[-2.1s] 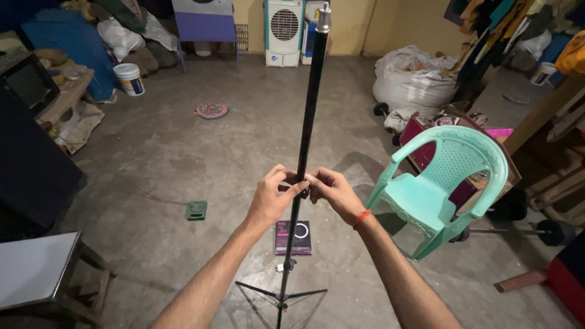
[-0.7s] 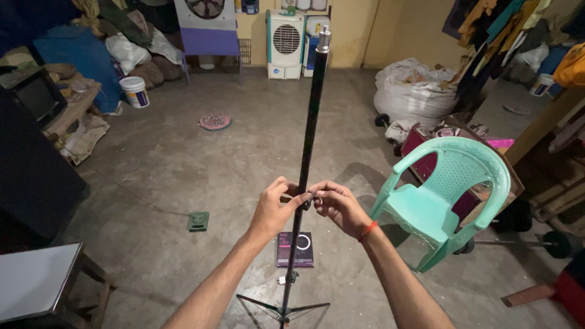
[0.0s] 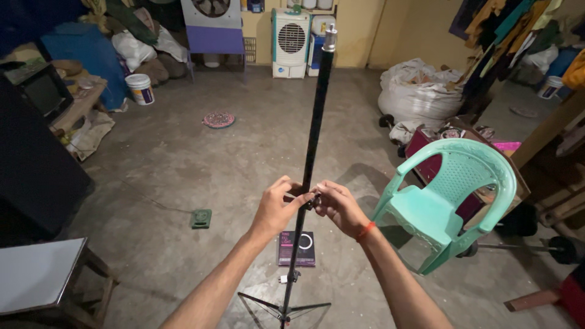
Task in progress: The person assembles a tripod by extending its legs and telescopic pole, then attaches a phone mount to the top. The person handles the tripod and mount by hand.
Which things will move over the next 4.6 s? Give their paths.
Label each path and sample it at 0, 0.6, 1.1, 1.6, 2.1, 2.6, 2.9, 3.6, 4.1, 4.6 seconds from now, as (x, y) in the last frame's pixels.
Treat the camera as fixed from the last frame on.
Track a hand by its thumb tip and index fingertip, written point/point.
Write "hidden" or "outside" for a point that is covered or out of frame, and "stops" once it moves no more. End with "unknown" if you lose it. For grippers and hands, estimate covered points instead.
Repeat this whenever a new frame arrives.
black tripod stand: (303, 201) (305, 201) (306, 202) (304, 202) (304, 203) (305, 205) (303, 206) (300, 201) (303, 161) (301, 167)
left hand: (311, 194)/(306, 190) (312, 195)/(306, 191) (313, 196)/(307, 192) (310, 196)/(304, 193) (310, 198)/(304, 195) (310, 198)/(301, 196) (309, 198)/(300, 196) (310, 105)/(296, 76) (332, 14)/outside (331, 20)/(331, 13)
right hand: (323, 186)/(320, 194) (319, 191)/(316, 191) (327, 194)/(317, 194) (319, 192)/(317, 191) (318, 192)/(315, 193) (321, 196)/(316, 200) (317, 192)/(315, 201) (335, 85)/(328, 71) (327, 30)/(325, 14) (320, 49)/(314, 27)

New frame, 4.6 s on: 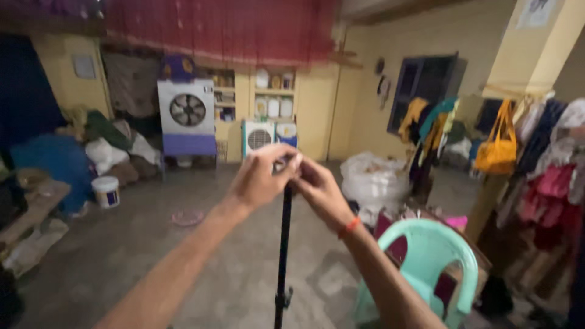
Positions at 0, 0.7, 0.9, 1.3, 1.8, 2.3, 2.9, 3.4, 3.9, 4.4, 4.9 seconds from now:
black tripod stand: (282, 274) (281, 312) (279, 323) outside outside outside stops
left hand: (296, 159)/(295, 154) (298, 170)/(299, 163) (299, 171)/(300, 164) (298, 182)/(299, 162) (294, 185)/(287, 144) (273, 184)/(266, 155) (289, 183)/(291, 157) (294, 169)/(295, 150) (290, 125)/(290, 101) (284, 108)/(284, 82) (282, 108)/(284, 85)
right hand: (290, 176)/(284, 160) (285, 188)/(283, 173) (285, 196)/(288, 181) (308, 192)/(323, 169) (288, 181)/(299, 147) (286, 184)/(285, 159) (311, 178)/(305, 159) (299, 175)/(296, 153) (303, 139)/(300, 119) (303, 125)/(299, 107) (299, 126)/(295, 108)

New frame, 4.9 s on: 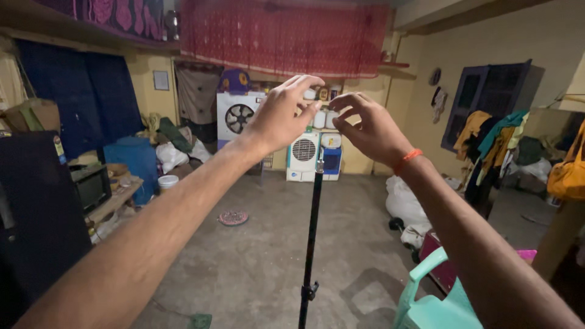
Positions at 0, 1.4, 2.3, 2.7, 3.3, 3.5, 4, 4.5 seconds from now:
right hand: (334, 121)/(331, 105) (242, 197)/(248, 187) (226, 199)/(231, 199) (258, 201)/(261, 204) (291, 221)/(294, 224) (296, 229)/(298, 232) (302, 252)/(303, 253) (307, 287)/(311, 285)

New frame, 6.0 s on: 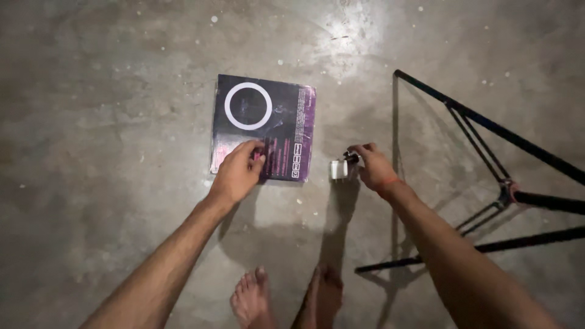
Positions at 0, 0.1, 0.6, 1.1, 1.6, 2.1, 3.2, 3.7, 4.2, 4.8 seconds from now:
small black ball-head mount: (352, 159) (355, 160) (358, 158) (358, 160) (394, 147) outside hidden hidden hidden hidden
left hand: (263, 157)/(263, 144) (263, 156)/(262, 143) (265, 161)/(262, 149) (262, 171)/(257, 157) (240, 199)/(233, 177) unknown
right hand: (360, 167)/(350, 149) (358, 168)/(350, 149) (356, 160)/(359, 148) (350, 163)/(353, 143) (388, 163)/(394, 135) unknown

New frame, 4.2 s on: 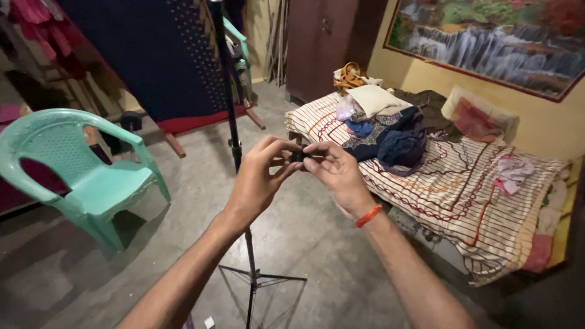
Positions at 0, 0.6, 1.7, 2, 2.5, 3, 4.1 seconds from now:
small black ball-head mount: (298, 156) (318, 108) (299, 50) (275, 45) (218, 31) (158, 35) (54, 58)
left hand: (300, 167)/(297, 150) (321, 113)/(318, 100) (291, 58)/(283, 53) (268, 51)/(258, 47) (213, 34)/(203, 34) (154, 41)/(142, 43) (79, 47)/(60, 49)
right hand: (307, 164)/(306, 152) (324, 116)/(325, 107) (305, 53)/(299, 47) (281, 46)/(273, 40) (227, 33)/(218, 28) (163, 31)/(152, 30) (56, 52)/(38, 54)

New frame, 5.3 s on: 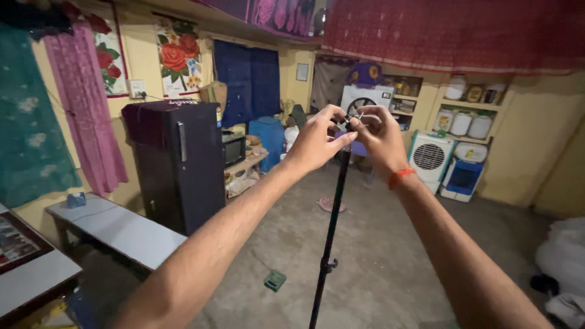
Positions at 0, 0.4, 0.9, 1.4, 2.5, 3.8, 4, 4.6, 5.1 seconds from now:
small black ball-head mount: (351, 123) (343, 124) (341, 127) (345, 126) (348, 129) (348, 130) (347, 127) (345, 128) (361, 115)
left hand: (354, 136)/(343, 118) (351, 144)/(342, 120) (351, 141)/(340, 125) (351, 143)/(340, 129) (349, 143)/(335, 130) (350, 143)/(339, 140) (349, 143)/(338, 139) stops
right hand: (354, 123)/(358, 113) (347, 124)/(348, 112) (342, 126)/(345, 113) (346, 123)/(348, 113) (345, 120)/(349, 123) (353, 122)/(350, 119) (357, 123)/(350, 118) (351, 127)/(344, 116) (369, 109)/(361, 105)

